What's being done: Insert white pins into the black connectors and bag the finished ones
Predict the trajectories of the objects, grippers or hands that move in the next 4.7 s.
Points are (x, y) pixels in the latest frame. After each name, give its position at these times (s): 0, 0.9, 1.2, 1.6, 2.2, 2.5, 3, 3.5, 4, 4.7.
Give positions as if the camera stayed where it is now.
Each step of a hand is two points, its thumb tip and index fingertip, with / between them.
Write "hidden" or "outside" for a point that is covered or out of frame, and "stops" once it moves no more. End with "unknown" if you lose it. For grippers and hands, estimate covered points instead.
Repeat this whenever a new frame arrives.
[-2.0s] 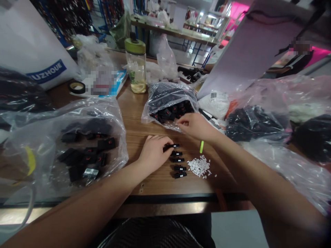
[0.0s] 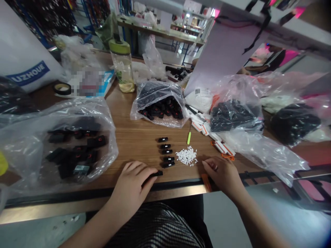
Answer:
black connector: (156, 174) (156, 176) (164, 180) (161, 182) (160, 182) (159, 182) (163, 179) (163, 180) (163, 180) (158, 183)
left hand: (155, 176)/(158, 173) (154, 178)/(155, 176) (160, 183)/(163, 182) stops
right hand: (204, 162)/(206, 168) (206, 164)/(205, 164) (195, 169)/(195, 171) (172, 178)/(170, 184) (168, 183)/(164, 180) (170, 185)/(165, 183) (198, 151)/(195, 152) (203, 148)/(204, 153) (200, 150)/(200, 153) (167, 179)/(167, 184)

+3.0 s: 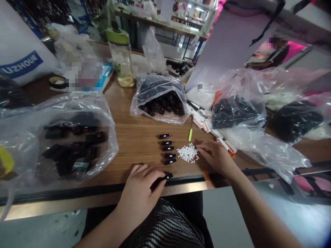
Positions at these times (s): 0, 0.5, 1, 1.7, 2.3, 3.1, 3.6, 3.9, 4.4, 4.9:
black connector: (165, 176) (165, 177) (165, 177) (161, 179) (161, 179) (151, 144) (153, 137) (150, 132) stops
black connector: hidden hidden hidden hidden hidden hidden hidden hidden (171, 159) (160, 176)
left hand: (163, 179)/(165, 179) (163, 179)/(166, 179) (163, 178)/(165, 179) (163, 179)/(164, 180) (162, 180)/(164, 179) (147, 147)/(148, 146) (150, 144)/(151, 136) (150, 143)/(151, 134) (162, 171)/(167, 158) (162, 177)/(168, 171)
right hand: (200, 148)/(196, 149) (205, 144)/(206, 150) (202, 146)/(202, 149) (169, 176)/(169, 180) (170, 181)/(166, 181) (178, 116)/(176, 115) (170, 111)/(171, 106) (168, 113)/(170, 111) (175, 161)/(172, 148) (201, 152)/(197, 152)

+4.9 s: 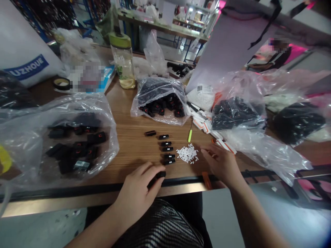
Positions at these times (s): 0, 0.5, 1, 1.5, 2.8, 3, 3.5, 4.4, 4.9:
left hand: (160, 177)/(166, 171) (156, 178)/(157, 178) (160, 179)/(162, 178) stops
right hand: (200, 153)/(196, 153) (201, 149)/(198, 149) (200, 152)/(200, 155) (167, 177)/(165, 180) (192, 144)/(191, 147) (192, 142)/(191, 146) (192, 142)/(196, 149) (199, 141)/(200, 147) (201, 139)/(199, 140)

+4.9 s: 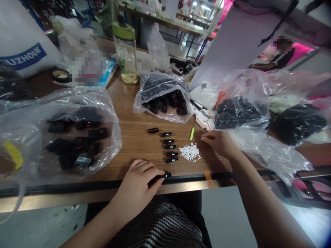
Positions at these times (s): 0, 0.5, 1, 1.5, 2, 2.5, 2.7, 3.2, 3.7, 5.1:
black connector: (163, 176) (162, 176) (159, 177) (159, 177) (159, 177) (153, 165) (151, 155) (155, 143) (162, 142) (156, 142)
left hand: (162, 178)/(165, 176) (162, 178)/(164, 177) (161, 178)/(162, 179) (161, 178)/(164, 177) (160, 178)/(164, 177) (150, 167)/(152, 167) (147, 157)/(148, 158) (149, 143)/(150, 143) (156, 142)/(155, 142) (155, 131)/(154, 130)
right hand: (203, 138)/(201, 139) (181, 162)/(180, 166) (167, 177)/(168, 183) (169, 181)/(165, 179) (169, 183)/(163, 179) (193, 171)/(189, 166) (202, 156)/(201, 151) (201, 143)/(201, 140) (203, 138)/(202, 137) (198, 141)/(195, 142)

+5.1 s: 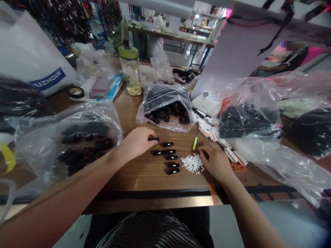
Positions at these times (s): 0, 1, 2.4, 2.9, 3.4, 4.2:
black connector: (154, 139) (157, 145) stops
black connector: hidden hidden (189, 129) (151, 174) (159, 180) (159, 180)
left hand: (157, 141)/(156, 140) (168, 119)/(167, 120) (186, 133)/(190, 126) (155, 178)/(161, 172) (159, 182)/(164, 177) (158, 182)/(164, 177)

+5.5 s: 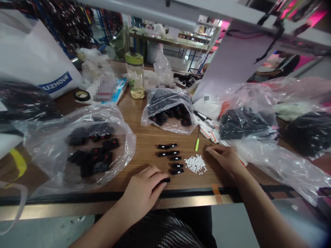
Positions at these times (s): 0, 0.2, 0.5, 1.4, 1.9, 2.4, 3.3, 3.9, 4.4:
left hand: (164, 183)/(170, 178) (164, 183)/(170, 178) (164, 182)/(170, 177) (163, 183)/(170, 178) (163, 183)/(170, 178) (164, 183)/(166, 183) stops
right hand: (208, 149)/(206, 150) (207, 150)/(205, 150) (208, 151)/(205, 151) (206, 150)/(205, 151) (207, 148)/(205, 150) (178, 179)/(175, 182) (170, 188)/(165, 185) (203, 154)/(200, 155) (198, 159)/(198, 163)

